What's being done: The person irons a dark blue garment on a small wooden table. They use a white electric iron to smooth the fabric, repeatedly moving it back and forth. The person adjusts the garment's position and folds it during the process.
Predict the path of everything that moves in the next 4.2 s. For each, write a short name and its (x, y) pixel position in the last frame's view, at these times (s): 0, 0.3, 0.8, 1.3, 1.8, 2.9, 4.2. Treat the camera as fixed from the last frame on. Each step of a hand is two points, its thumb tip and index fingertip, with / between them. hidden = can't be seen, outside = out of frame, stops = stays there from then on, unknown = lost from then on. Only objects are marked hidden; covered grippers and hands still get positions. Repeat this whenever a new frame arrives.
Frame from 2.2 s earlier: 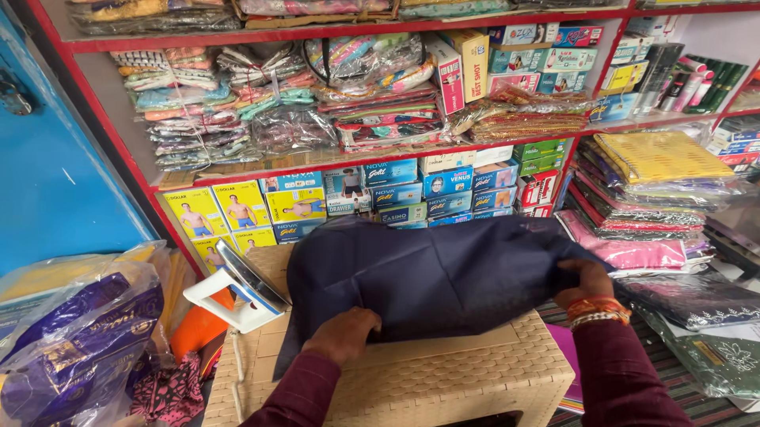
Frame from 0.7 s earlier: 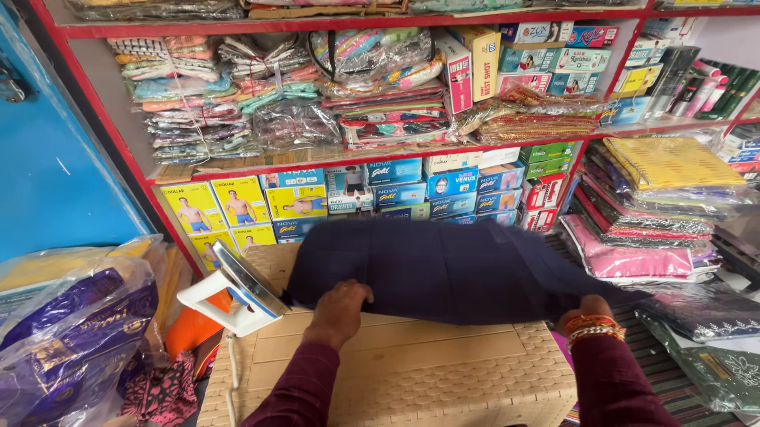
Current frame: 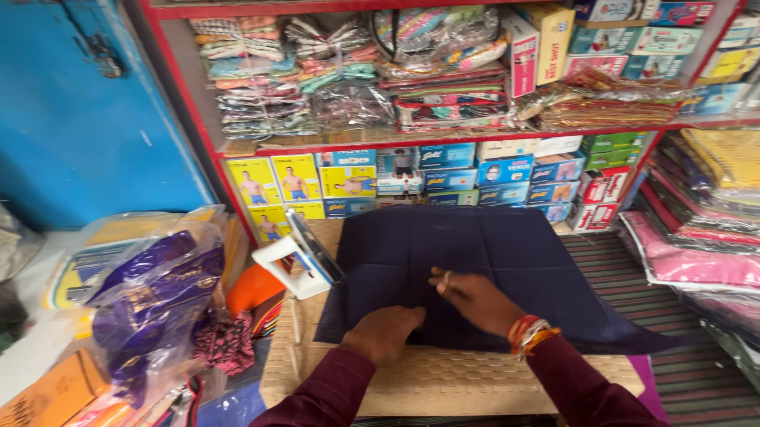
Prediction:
white electric iron: (299, 257) (299, 257) (306, 258) (291, 237) (357, 312) (376, 292) (370, 331)
left hand: (399, 338)/(418, 320) (379, 277)/(376, 271) (295, 254)/(279, 243) (286, 211)/(273, 220) (371, 273)/(348, 270) (389, 254)/(369, 255) (396, 322)/(387, 302)
right hand: (441, 287)/(433, 284) (398, 302)/(398, 284) (380, 361)/(379, 296) (355, 380)/(364, 329) (406, 291)/(415, 261) (411, 291)/(421, 260) (420, 287)/(430, 260)

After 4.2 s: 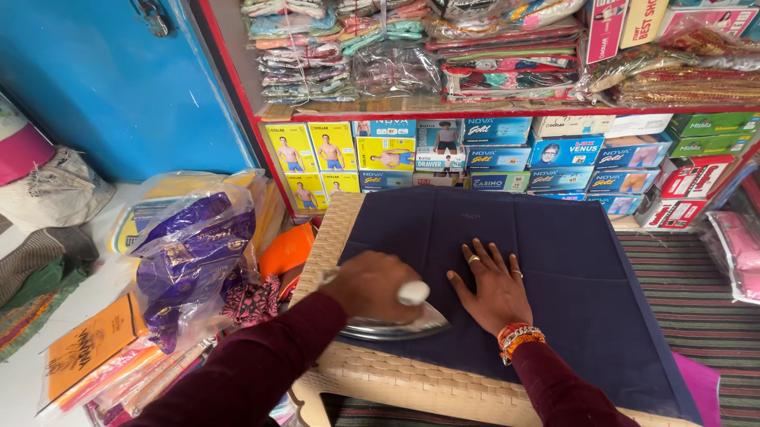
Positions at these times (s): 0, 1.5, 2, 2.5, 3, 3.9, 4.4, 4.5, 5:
white electric iron: (392, 316) (396, 298) (395, 268) (381, 241) (368, 284) (397, 297) (408, 299) (400, 306) (367, 269)
left hand: (419, 313)/(412, 289) (414, 271)/(395, 260) (409, 235)/(386, 229) (388, 211)/(374, 205) (379, 251)/(359, 248) (414, 268)/(393, 259) (436, 276)/(411, 261) (425, 294)/(406, 274) (377, 242)/(354, 236)
right hand: (453, 276)/(469, 247) (449, 280)/(460, 247) (448, 280)/(460, 246) (422, 272)/(435, 244) (420, 274)/(431, 243) (459, 243)/(453, 243) (459, 248)/(455, 239) (457, 252)/(453, 245) (414, 314)/(415, 275)

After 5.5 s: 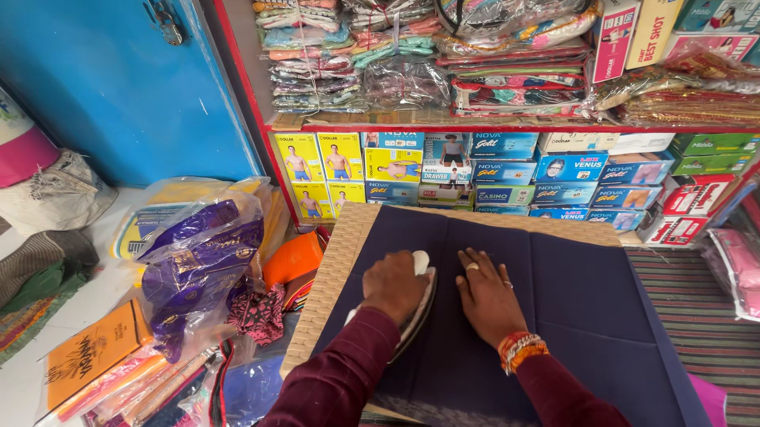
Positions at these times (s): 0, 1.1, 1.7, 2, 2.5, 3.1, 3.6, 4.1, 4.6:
white electric iron: (411, 302) (430, 253) (412, 248) (401, 278) (393, 246) (388, 241) (393, 304) (424, 291) (424, 274)
left hand: (431, 272)/(408, 266) (446, 223)/(426, 219) (425, 216)/(408, 214) (414, 247)/(393, 238) (404, 215)/(385, 212) (400, 212)/(381, 208) (411, 274)/(389, 266) (442, 260)/(420, 251) (441, 246)/(417, 238)

